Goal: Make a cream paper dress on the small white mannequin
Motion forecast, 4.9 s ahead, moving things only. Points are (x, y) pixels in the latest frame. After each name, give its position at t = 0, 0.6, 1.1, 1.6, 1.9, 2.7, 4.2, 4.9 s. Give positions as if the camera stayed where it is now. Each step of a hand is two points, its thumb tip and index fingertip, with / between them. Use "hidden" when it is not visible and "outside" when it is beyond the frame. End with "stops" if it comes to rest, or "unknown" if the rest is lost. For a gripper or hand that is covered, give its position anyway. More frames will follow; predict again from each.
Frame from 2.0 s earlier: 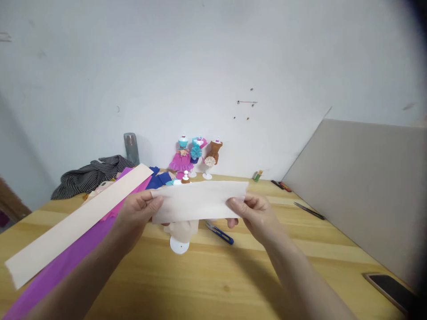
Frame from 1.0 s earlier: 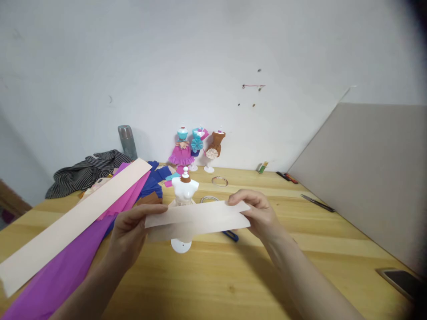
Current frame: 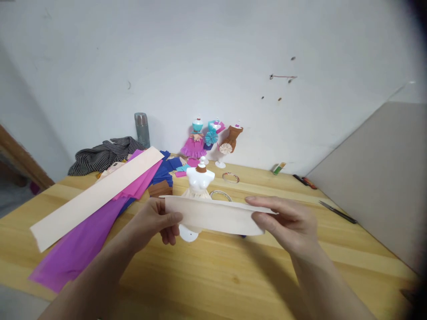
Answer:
small cream paper piece: (215, 216) (214, 217) (221, 230) (217, 230) (218, 221) (206, 250) (207, 263) (209, 272)
small white mannequin with cream skirt: (196, 195) (196, 195) (196, 195) (196, 195) (196, 195) (196, 195) (196, 195) (197, 203)
left hand: (186, 215)/(178, 228) (173, 220)/(175, 219) (179, 228)/(182, 228) (178, 218)/(178, 211) (164, 192)/(184, 210) (198, 246)/(210, 248) (174, 236)/(180, 241) (205, 196)/(205, 189)
right hand: (252, 212)/(246, 202) (249, 208)/(238, 196) (264, 223)/(247, 206) (261, 223)/(243, 213) (265, 225)/(246, 214) (214, 238)/(217, 250) (213, 249)/(222, 266) (214, 203)/(211, 191)

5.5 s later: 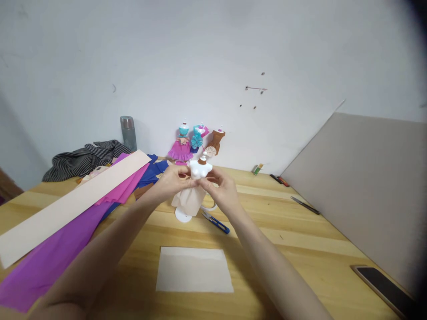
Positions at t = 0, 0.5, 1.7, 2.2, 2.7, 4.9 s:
small cream paper piece: (194, 269) (194, 269) (194, 269) (194, 269) (194, 269) (196, 216)
blue thread snips: (218, 223) (218, 223) (218, 223) (218, 223) (210, 219) hidden
left hand: (202, 183)/(200, 179) (187, 185)/(189, 168) (188, 181)/(184, 185) (185, 178)/(179, 186) (184, 190)/(171, 201) unknown
right hand: (198, 179)/(198, 171) (197, 171)/(195, 167) (205, 174)/(199, 169) (195, 172)/(194, 171) (214, 222)/(214, 224) (213, 215)/(211, 223)

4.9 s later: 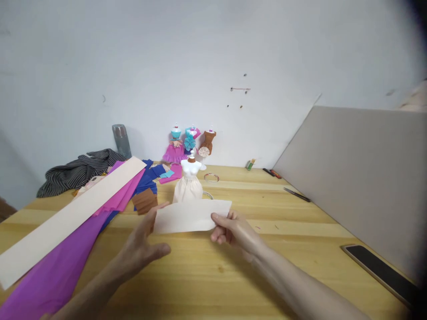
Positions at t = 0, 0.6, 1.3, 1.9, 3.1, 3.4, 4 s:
small cream paper piece: (192, 216) (191, 196) (194, 180) (193, 180) (191, 175) (193, 176) (191, 179)
right hand: (209, 213)/(207, 221) (220, 184)/(217, 192) (225, 177)/(223, 170) (233, 165)/(220, 173) (213, 189)/(209, 161) (215, 179)/(210, 165) (213, 183)/(209, 176)

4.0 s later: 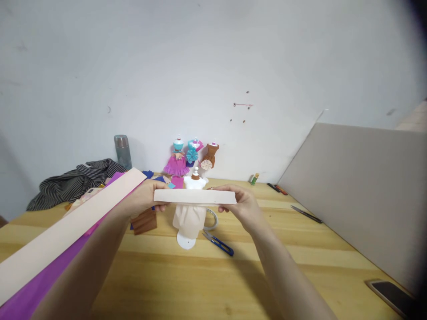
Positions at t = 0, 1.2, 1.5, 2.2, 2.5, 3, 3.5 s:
small cream paper piece: (195, 197) (196, 198) (195, 197) (194, 197) (194, 199) (190, 208) (179, 275)
left hand: (168, 202)/(170, 203) (168, 202)/(170, 198) (171, 203)/(170, 198) (175, 196)/(170, 196) (175, 199)/(169, 196) (168, 202)/(161, 203) (151, 272)/(159, 267)
right hand: (218, 203)/(214, 194) (213, 202)/(209, 190) (214, 204)/(210, 196) (215, 202)/(216, 200) (215, 205)/(218, 205) (213, 220)/(214, 217) (216, 242)/(221, 250)

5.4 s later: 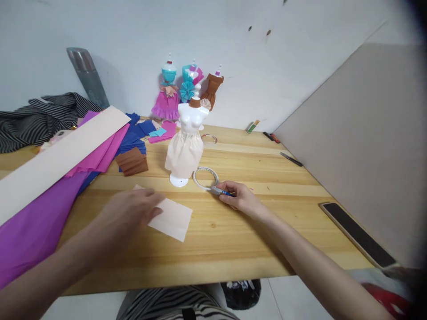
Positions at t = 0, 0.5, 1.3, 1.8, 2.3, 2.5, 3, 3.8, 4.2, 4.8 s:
small cream paper piece: (167, 214) (148, 204) (148, 204) (148, 204) (164, 217) (163, 215) (164, 213) (164, 205) (164, 206) (169, 207)
blue thread snips: (222, 192) (226, 197) (229, 222) (229, 218) (199, 206) (196, 205) (196, 210) (198, 206) (195, 212) (194, 215)
left hand: (157, 206)/(157, 203) (207, 190)/(206, 192) (207, 181)/(208, 186) (190, 192)/(190, 199) (139, 193)/(136, 196) (140, 192)/(138, 192) (141, 193)/(140, 194) (138, 192)/(144, 183) (140, 189)/(144, 193) (157, 208)/(168, 198)
right hand: (219, 196)/(216, 193) (222, 201)/(217, 191) (229, 226)/(219, 208) (225, 224)/(226, 223) (191, 212)/(196, 211) (190, 211)/(194, 211) (194, 211)/(196, 213) (195, 205)/(192, 208) (197, 210)/(188, 212) (199, 214)/(185, 210)

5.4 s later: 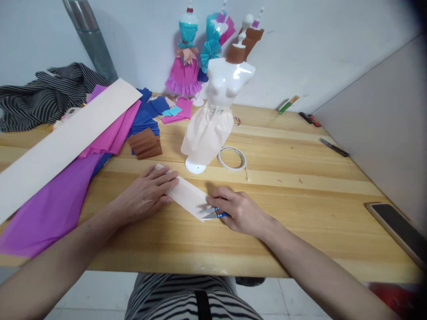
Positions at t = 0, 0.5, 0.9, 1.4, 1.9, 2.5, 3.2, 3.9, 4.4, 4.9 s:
small cream paper piece: (186, 194) (186, 194) (183, 193) (182, 195) (184, 202) (183, 203) (186, 202) (190, 198) (191, 196) (200, 182)
blue thread snips: (216, 213) (228, 208) (212, 218) (213, 217) (224, 216) (226, 185) (237, 182) stops
left hand: (173, 200)/(180, 183) (172, 200)/(179, 183) (172, 200)/(178, 182) (168, 190)/(171, 180) (165, 188)/(164, 186) (159, 188)/(156, 191) (163, 191)/(160, 190) (166, 190)/(162, 197) (166, 187)/(160, 194) (157, 170)/(155, 177)
right hand: (221, 207)/(205, 203) (224, 202)/(210, 202) (209, 208)/(191, 198) (210, 206)/(193, 199) (215, 208)/(203, 207) (225, 187)/(217, 174) (209, 194)/(212, 200) (217, 187)/(218, 195) (221, 183)/(222, 191) (242, 171)/(238, 180)

